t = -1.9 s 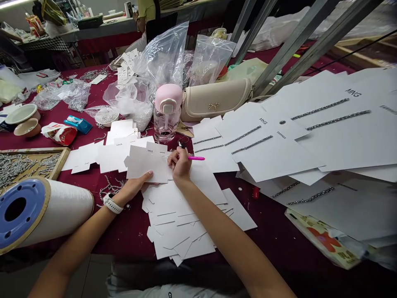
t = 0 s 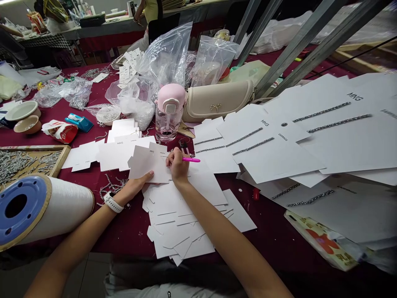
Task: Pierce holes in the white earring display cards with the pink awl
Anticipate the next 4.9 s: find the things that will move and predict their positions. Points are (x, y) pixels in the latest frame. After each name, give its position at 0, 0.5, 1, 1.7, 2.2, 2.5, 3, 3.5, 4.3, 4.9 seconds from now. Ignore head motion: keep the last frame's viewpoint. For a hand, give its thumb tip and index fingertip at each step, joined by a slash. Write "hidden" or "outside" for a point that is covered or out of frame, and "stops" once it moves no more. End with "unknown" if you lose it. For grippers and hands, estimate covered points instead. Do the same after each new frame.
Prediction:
pink awl: (190, 160) (185, 163) (194, 159) (201, 162) (186, 164) (184, 165) (177, 175) (184, 167) stops
left hand: (154, 170)/(154, 171) (153, 170)/(154, 168) (154, 171)/(155, 171) (154, 171)/(154, 171) (159, 178)/(158, 173) (158, 177)/(157, 175) stops
right hand: (175, 148)/(173, 163) (171, 147)/(170, 166) (177, 147)/(178, 162) (184, 148)/(183, 164) (164, 159)/(172, 174) (163, 158)/(169, 175) (157, 163)/(163, 178) (163, 160)/(171, 176) stops

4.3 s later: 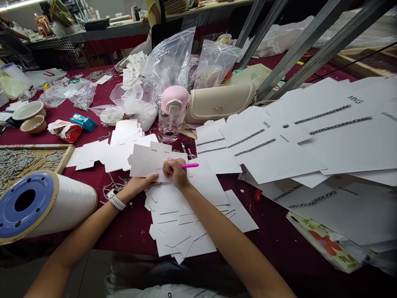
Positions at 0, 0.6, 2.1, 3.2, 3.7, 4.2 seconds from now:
pink awl: (188, 166) (188, 167) (193, 160) (353, 284) (244, 253) (233, 198)
white display card: (156, 163) (156, 163) (155, 163) hidden (183, 225) (191, 190)
right hand: (166, 158)/(173, 173) (167, 158)/(174, 174) (171, 158)/(180, 172) (296, 231)/(289, 261) (223, 234)/(238, 237) (221, 191)/(236, 195)

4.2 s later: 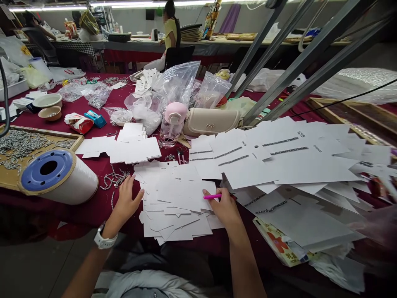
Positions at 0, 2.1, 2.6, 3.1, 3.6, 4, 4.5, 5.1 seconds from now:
pink awl: (212, 196) hidden (232, 220) (235, 218) (234, 222) (244, 220) (238, 215) (232, 217)
stack of white display cards: (176, 209) (178, 198) (171, 202) (174, 202) (171, 204) (175, 203) (174, 197) (173, 200)
left hand: (142, 190)/(136, 177) (142, 198)/(138, 187) (138, 204)/(129, 186) (134, 218)/(124, 182) (142, 208)/(130, 182) (148, 205)/(147, 189) (147, 201)/(141, 183) (149, 203)/(146, 194)

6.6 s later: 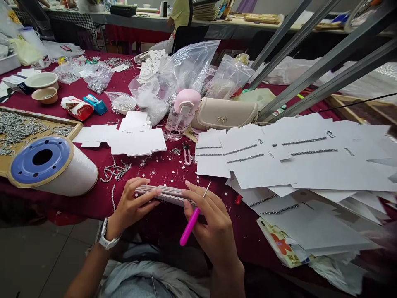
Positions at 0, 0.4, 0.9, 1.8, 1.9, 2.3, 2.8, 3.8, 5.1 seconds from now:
pink awl: (192, 221) (195, 212) (193, 197) (196, 179) (195, 178) (197, 194) (190, 199) (236, 173) (221, 215)
stack of white display cards: (169, 195) (171, 193) (175, 196) (178, 196) (178, 195) (176, 190) (171, 190) (169, 181) (138, 144)
left hand: (154, 199)/(159, 190) (153, 197)/(160, 190) (153, 196)/(161, 191) (155, 195)/(163, 185) (156, 194)/(163, 186) (155, 193)/(161, 184) (155, 194)/(161, 185) (146, 176)/(143, 174) (152, 195)/(168, 188)
right hand: (187, 204)/(180, 193) (185, 197)/(181, 184) (181, 190)/(178, 184) (179, 181)/(177, 184) (179, 179)/(177, 181) (185, 187)/(183, 185) (179, 190)/(175, 193) (223, 161)/(216, 161) (244, 219)/(240, 212)

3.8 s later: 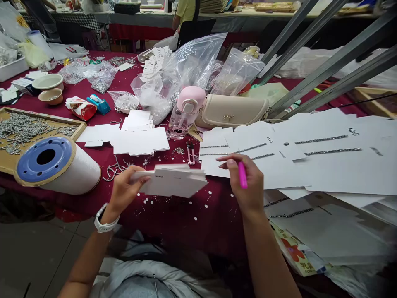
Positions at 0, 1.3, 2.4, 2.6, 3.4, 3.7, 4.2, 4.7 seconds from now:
pink awl: (242, 173) (226, 216) stops
white display card: hidden (184, 182) (179, 204) (179, 204) (179, 204) (179, 204) (179, 204) (174, 202)
stack of white display cards: (171, 180) (140, 143) stops
short silver chain: (114, 194) (114, 194) (114, 194) (114, 194) (114, 194) (112, 188) (116, 192) (176, 202)
left hand: (147, 176)/(144, 174) (153, 194)/(170, 188) (112, 252)/(106, 253) (103, 248)/(99, 250) (92, 251)/(87, 251) (90, 245)/(91, 246) (85, 203)/(90, 220) (159, 187)/(156, 190)
right hand: (227, 160)/(220, 160) (250, 222)/(246, 214) (107, 249)/(117, 240) (99, 248)/(113, 235) (112, 218)/(102, 211) (115, 206)/(109, 199) (121, 206)/(119, 201) (181, 201)/(175, 197)

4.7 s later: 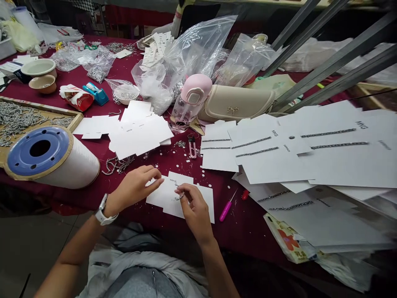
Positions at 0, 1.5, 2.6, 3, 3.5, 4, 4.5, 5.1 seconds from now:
short silver chain: (179, 196) (180, 194) (184, 189) (181, 194) (176, 192) (170, 202) stops
left hand: (162, 181)/(158, 184) (170, 187)/(169, 178) (169, 186)/(168, 178) (166, 180)/(168, 175) (167, 180)/(167, 174) (170, 187)/(166, 176) (163, 227)/(157, 225) (130, 226)/(123, 226)
right hand: (184, 195)/(177, 191) (180, 182)/(177, 180) (178, 183)/(176, 181) (175, 190)/(174, 190) (178, 191)/(180, 182) (174, 206)/(173, 202) (163, 226)/(161, 222) (127, 221)/(129, 218)

